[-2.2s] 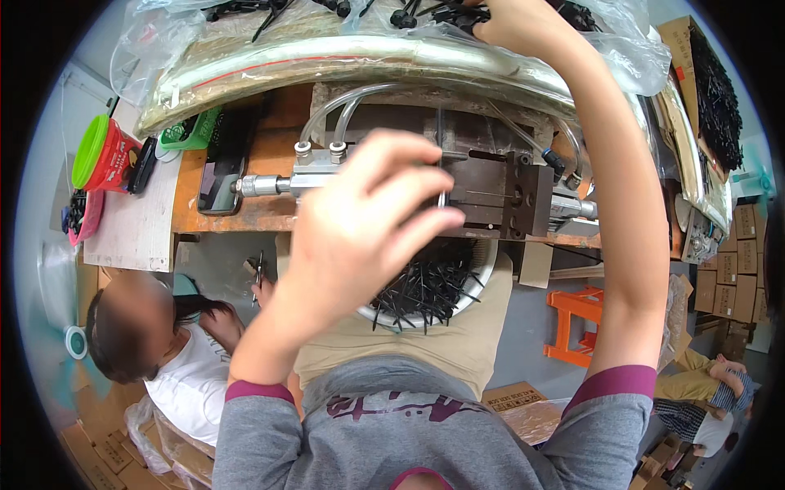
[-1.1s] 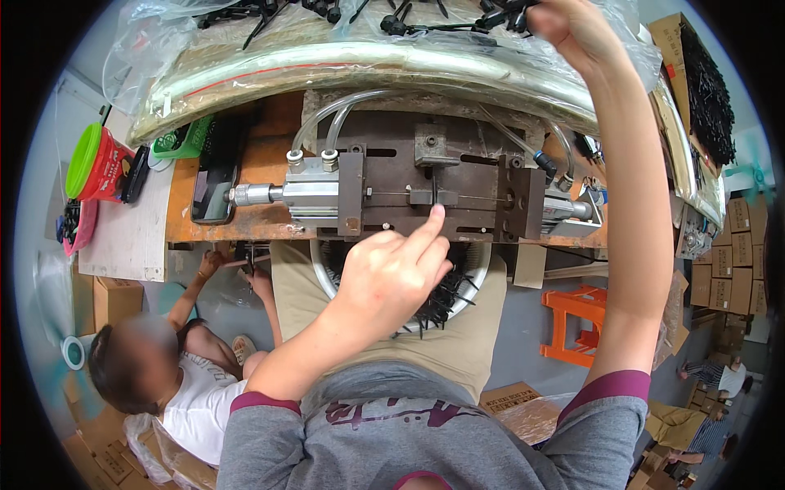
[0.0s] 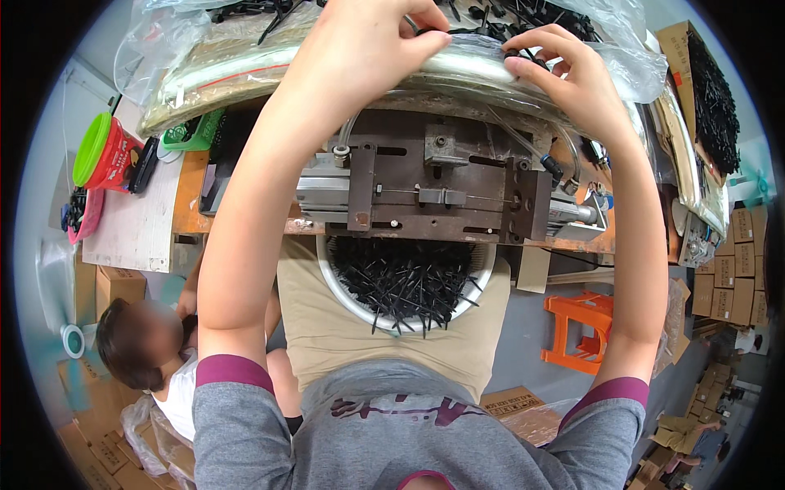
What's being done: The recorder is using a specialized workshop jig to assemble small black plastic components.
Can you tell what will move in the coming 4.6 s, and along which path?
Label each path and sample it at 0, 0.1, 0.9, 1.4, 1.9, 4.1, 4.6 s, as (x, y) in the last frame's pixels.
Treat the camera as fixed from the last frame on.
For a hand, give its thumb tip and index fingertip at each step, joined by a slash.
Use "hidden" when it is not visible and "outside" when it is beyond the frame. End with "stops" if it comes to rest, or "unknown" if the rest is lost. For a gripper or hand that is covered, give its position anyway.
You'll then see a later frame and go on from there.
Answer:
black plastic stem with cap: (416, 27) (424, 59) (445, 185) (449, 222) (425, 198) hidden hidden
black plastic stem with cap: (522, 55) (524, 54) (557, 95) (461, 224) (442, 190) hidden hidden
left hand: (436, 47)/(426, 33) (439, 92)/(429, 68) (437, 256)/(442, 236) (442, 263)/(449, 233) (421, 261)/(429, 233) (445, 275)/(437, 265) (440, 293)/(427, 284)
right hand: (513, 64)/(513, 51) (514, 60)/(514, 48) (559, 141)/(559, 97) (463, 277)/(470, 243) (448, 247)/(449, 238) (447, 290)/(446, 266) (441, 295)/(438, 280)

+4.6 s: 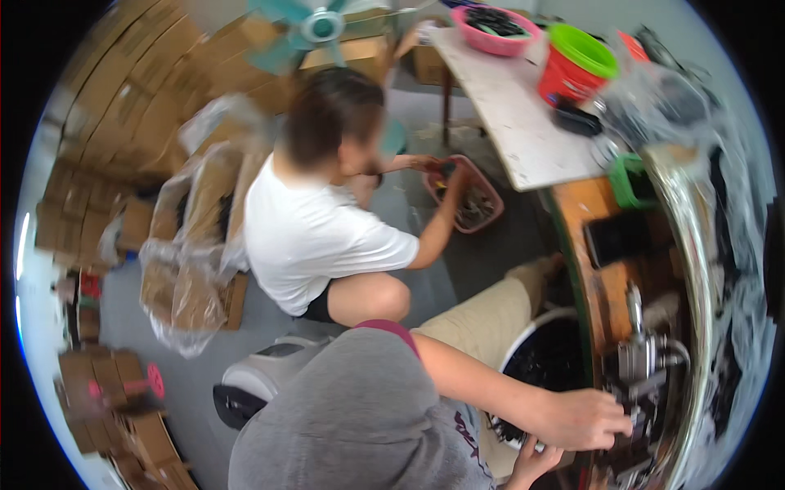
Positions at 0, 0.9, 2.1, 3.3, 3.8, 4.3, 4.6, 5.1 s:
bunch of black plastic stems: hidden hidden hidden (676, 465) (657, 461) (634, 465) (626, 467) (626, 472)
left hand: (590, 449)/(593, 439) (587, 425)/(604, 422) (304, 74)/(315, 32) (640, 454)/(668, 453) (595, 440)/(613, 435) (586, 427)/(601, 423) (593, 430)/(605, 424) (590, 431)/(605, 428)
right hand: (535, 429)/(547, 423) (554, 452)/(564, 456) (711, 415)/(720, 389) (678, 453)/(677, 451) (657, 455)/(662, 444) (637, 459)/(636, 455) (630, 454)/(629, 453) (631, 462)/(630, 460)

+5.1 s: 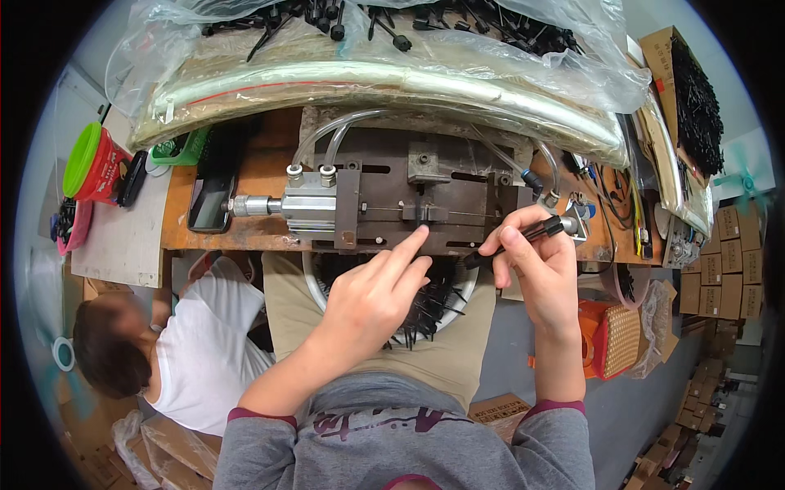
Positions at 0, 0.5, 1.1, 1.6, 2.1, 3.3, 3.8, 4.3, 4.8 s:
bunch of black plastic stems: (515, 241) (504, 243) (533, 222) (483, 230) (426, 207) hidden hidden hidden hidden
black plastic stem with cap: (392, 34) (392, 34) (392, 34) (392, 34) hidden (428, 200) (428, 203) hidden hidden
bunch of black plastic stems: hidden hidden hidden hidden hidden (453, 53) (580, 27) (490, 213) (505, 233)
left hand: (418, 282)/(421, 260) (433, 273)/(437, 245) (427, 280)/(424, 262) (444, 252)/(437, 213) (416, 49)/(400, 42) (418, 270)/(422, 254) (423, 280)/(424, 260) (416, 252)/(424, 218) (403, 248)/(429, 216)
right hand: (500, 232)/(498, 230) (515, 224)/(499, 235) (558, 226)/(514, 192) (468, 278)/(480, 252) (428, 268)/(428, 253) (492, 63)/(476, 45) (522, 21)/(520, 26) (449, 219)/(443, 217) (467, 231)/(462, 223)

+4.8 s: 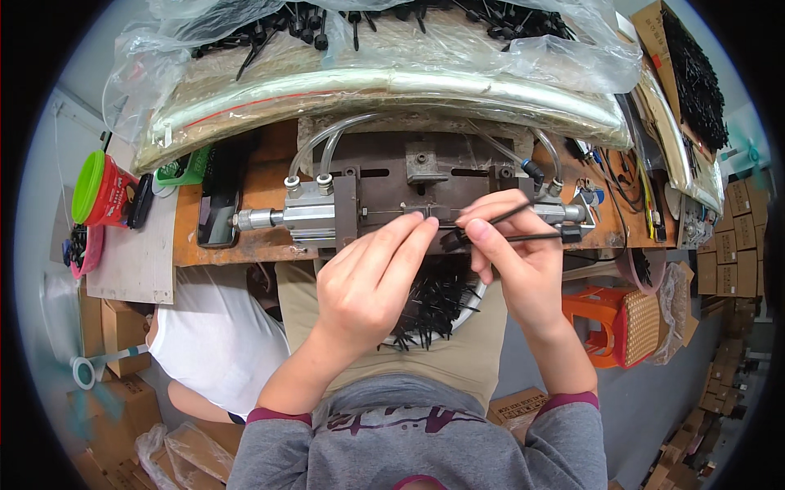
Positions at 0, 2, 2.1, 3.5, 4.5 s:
bunch of black plastic stems: (500, 228) (560, 233) (557, 229) (423, 222) hidden
black plastic stem with cap: hidden hidden hidden (426, 109) (429, 201)
left hand: (406, 249)/(427, 215) (429, 274)/(430, 253) (430, 273)/(430, 253) (399, 132)/(392, 128) (431, 273)/(433, 251)
right hand: (467, 228)/(462, 220) (528, 229)/(509, 198) (534, 231)/(511, 193) (522, 58)/(520, 50) (509, 80)/(487, 43)

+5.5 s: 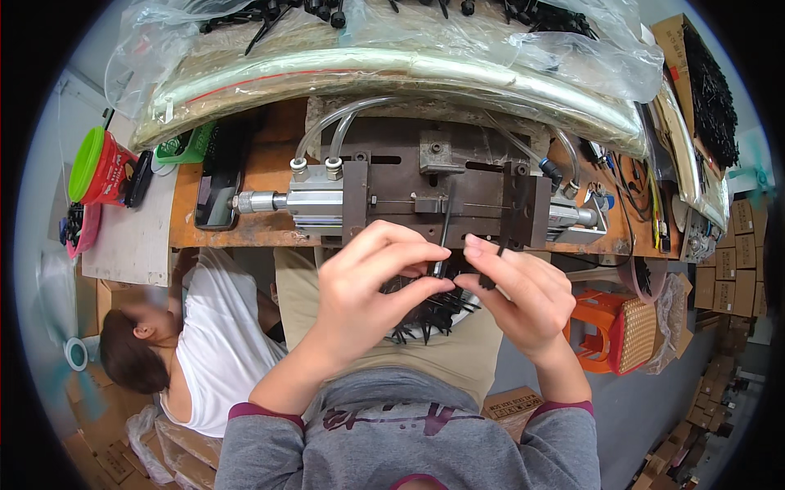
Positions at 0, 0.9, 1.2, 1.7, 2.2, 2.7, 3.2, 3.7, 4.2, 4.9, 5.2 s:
black plastic stem with cap: (503, 239) (440, 218) (441, 195) (437, 214) hidden hidden hidden hidden hidden hidden hidden
black plastic stem with cap: hidden hidden hidden (385, 81) (436, 201) (460, 226) (434, 200) (440, 194) hidden hidden hidden
bunch of black plastic stems: hidden hidden hidden hidden hidden hidden (475, 31) outside (579, 127) (450, 220) (474, 219)
black plastic stem with cap: hidden hidden hidden hidden hidden hidden hidden hidden hidden (463, 241) (467, 226)
clear plastic bag: (374, 18) (374, 18) (374, 18) (374, 18) outside outside outside stops
left hand: (435, 282)/(434, 253) (399, 88)/(388, 63) (343, 16)/(340, 3) (388, 149)/(389, 110) (427, 284)/(427, 254) (445, 298)/(450, 270) (434, 272)/(432, 250) (438, 266)/(438, 248) (454, 223)/(470, 186) (452, 268)/(457, 223) (447, 291)/(448, 252)
right hand: (463, 278)/(472, 242) (462, 278)/(470, 258) (440, 265)/(443, 252) (474, 115)/(478, 103) outside outside (474, 43)/(454, 17) outside (566, 104)/(547, 73) (463, 245)/(471, 163) (481, 246)/(504, 164)

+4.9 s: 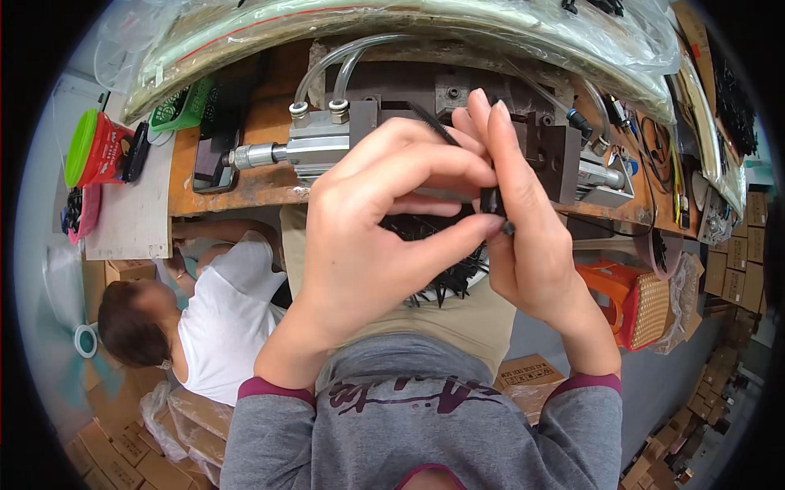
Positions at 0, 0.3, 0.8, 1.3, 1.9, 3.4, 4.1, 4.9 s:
bunch of black plastic stems: (472, 165) (499, 166) (575, 200) (564, 223) (555, 232) (459, 144) hidden hidden
black plastic stem with cap: (488, 190) (493, 172) (458, 152) (458, 149) hidden hidden hidden hidden
left hand: (475, 221)/(482, 168) (468, 248)/(471, 200) (441, 231)/(441, 218) (464, 229)/(468, 201) (457, 230)/(455, 206) (451, 221)/(458, 200) (492, 239)/(470, 172) (450, 238)/(448, 210)
right hand: (486, 196)/(498, 99) (505, 199)/(534, 104) (563, 195)/(571, 125) (555, 213)/(559, 150) (556, 201)/(514, 212) outside outside outside

